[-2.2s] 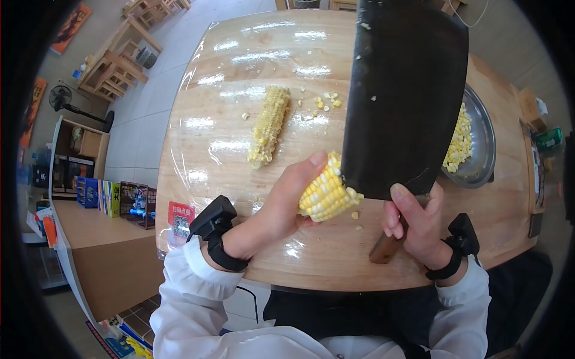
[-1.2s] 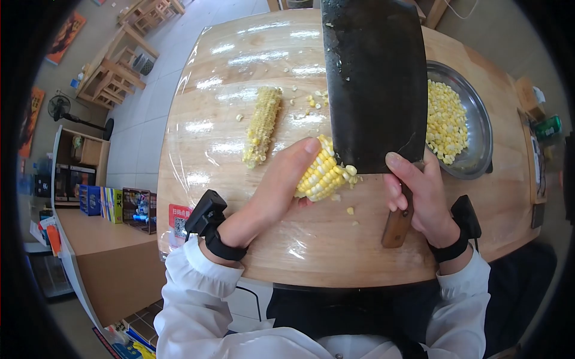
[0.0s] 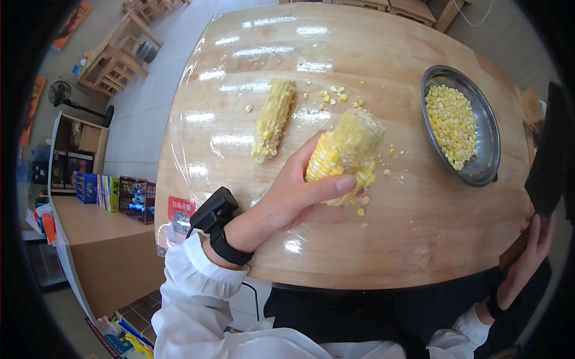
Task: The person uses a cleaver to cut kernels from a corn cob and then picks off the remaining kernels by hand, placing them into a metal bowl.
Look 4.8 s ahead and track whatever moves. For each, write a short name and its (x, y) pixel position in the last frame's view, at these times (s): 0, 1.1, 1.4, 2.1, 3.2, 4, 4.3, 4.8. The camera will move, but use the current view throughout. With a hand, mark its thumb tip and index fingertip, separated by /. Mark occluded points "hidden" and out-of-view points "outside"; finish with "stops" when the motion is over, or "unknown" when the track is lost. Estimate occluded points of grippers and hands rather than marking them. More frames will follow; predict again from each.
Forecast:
cleaver with wooden handle: (548, 171) (509, 184) stops
half-shelled corn cob: (345, 153) (359, 167) (361, 176) (338, 146) (349, 165) (353, 165) (354, 165) (360, 194)
left hand: (355, 185)/(357, 142) (357, 200)/(345, 143) (354, 203)/(350, 149) (338, 171)/(347, 141) (328, 188)/(360, 155) (330, 164)/(357, 155) (327, 160)/(361, 155) (358, 173)/(362, 188)
right hand: (537, 221)/(547, 207) (371, 179)/(367, 153) (374, 184)/(365, 160) (408, 177)/(378, 148) (457, 122)/(456, 109) (397, 182)/(405, 172) (392, 183)/(397, 175) (378, 219)/(379, 198)

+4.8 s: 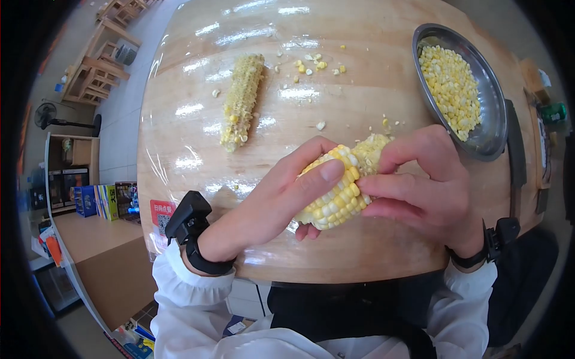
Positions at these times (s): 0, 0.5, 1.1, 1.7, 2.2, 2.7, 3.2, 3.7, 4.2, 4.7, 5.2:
cleaver with wooden handle: (517, 157) (517, 157) (517, 157) (517, 157) (517, 157) (517, 157) (518, 163) (564, 180) (536, 77) (497, 92) (459, 86)
half-shelled corn cob: (345, 181) (343, 199) (341, 196) (339, 190) (339, 184) (336, 175) (259, 101) (312, 137) (323, 175) (320, 173) (314, 169)
left hand: (339, 156)/(349, 172) (349, 170)/(352, 194) (344, 162)/(351, 191) (343, 165)/(344, 183) (306, 153)/(339, 157) (289, 213)/(347, 130) (211, 118)/(274, 68) (242, 109)/(331, 106) (275, 136)/(333, 130) (277, 133)/(332, 126) (282, 140)/(324, 130)
right hand: (372, 210)/(370, 185) (377, 200)/(373, 193) (378, 210)/(376, 205) (375, 202)/(369, 198) (399, 139)/(398, 127) (462, 174)/(469, 178) (514, 196)/(527, 188) (536, 228)/(545, 219) (479, 234)/(449, 193) (431, 223)/(429, 185) (410, 206)/(403, 217)

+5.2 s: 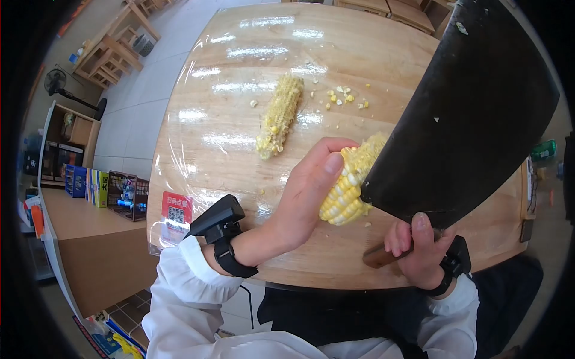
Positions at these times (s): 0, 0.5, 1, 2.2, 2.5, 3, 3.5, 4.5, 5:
cleaver with wooden handle: (458, 130) (444, 129) (431, 128) (472, 125) (546, 193) (503, 193) stops
half-shelled corn cob: (352, 180) (350, 176) (350, 177) (361, 165) (379, 180) (379, 182) (374, 178) (372, 172) (375, 180)
left hand: (335, 153)/(360, 152) (327, 147)/(351, 149) (331, 145)/(349, 151) (335, 136)/(355, 141) (361, 174)/(373, 157) (375, 237)/(373, 154) (378, 228)/(370, 152) (381, 215)/(364, 146) (373, 218)/(370, 149)
right hand: (417, 213)/(411, 222) (418, 205)/(409, 226) (411, 196)/(407, 218) (463, 190)/(456, 210) (531, 233)/(531, 219) (499, 222)/(505, 211) (377, 216)/(399, 199) (386, 207)/(394, 191) (379, 205)/(397, 193)

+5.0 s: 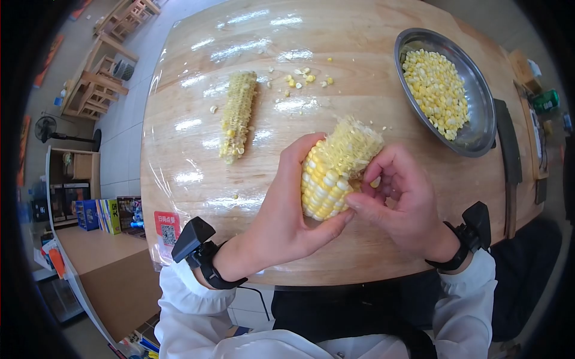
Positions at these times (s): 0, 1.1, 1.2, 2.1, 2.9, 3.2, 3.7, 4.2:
half-shelled corn cob: (338, 169) (335, 170) (335, 170) (322, 161) (323, 162) (328, 163) (316, 155) (300, 146)
left hand: (345, 212)/(322, 134) (338, 215)/(318, 138) (335, 214)/(317, 139) (342, 203)/(318, 141) (342, 207)/(321, 139) (338, 204)/(305, 130) unknown
right hand: (347, 197)/(369, 179) (348, 194)/(368, 181) (347, 193)/(368, 179) (356, 180)/(347, 163) (389, 149)/(390, 138) (347, 177)/(348, 158) (356, 181)/(341, 157) (400, 146)/(392, 148)

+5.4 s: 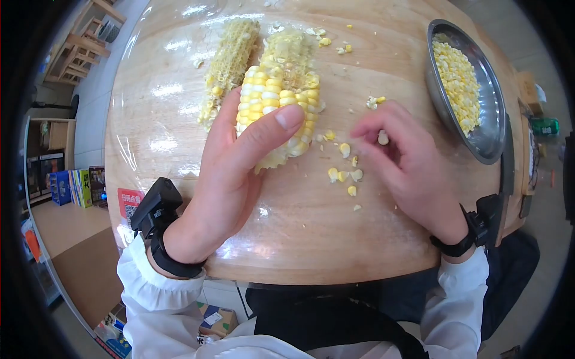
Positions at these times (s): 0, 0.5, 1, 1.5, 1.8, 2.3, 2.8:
half-shelled corn cob: (280, 97) (277, 97) (280, 99) (279, 103) (283, 101) (287, 97) (294, 104)
left hand: (285, 100)/(294, 82) (292, 110)/(290, 81) (291, 109)/(292, 84) (299, 116)/(294, 94) (306, 128)/(291, 85) (320, 139)/(285, 92) (317, 151)/(271, 71)
right hand: (363, 145)/(364, 137) (451, 128)/(455, 110) (403, 163)/(406, 153) (373, 186)/(374, 175) (378, 178)/(382, 167) (352, 188)/(355, 173) (340, 189)/(347, 173)

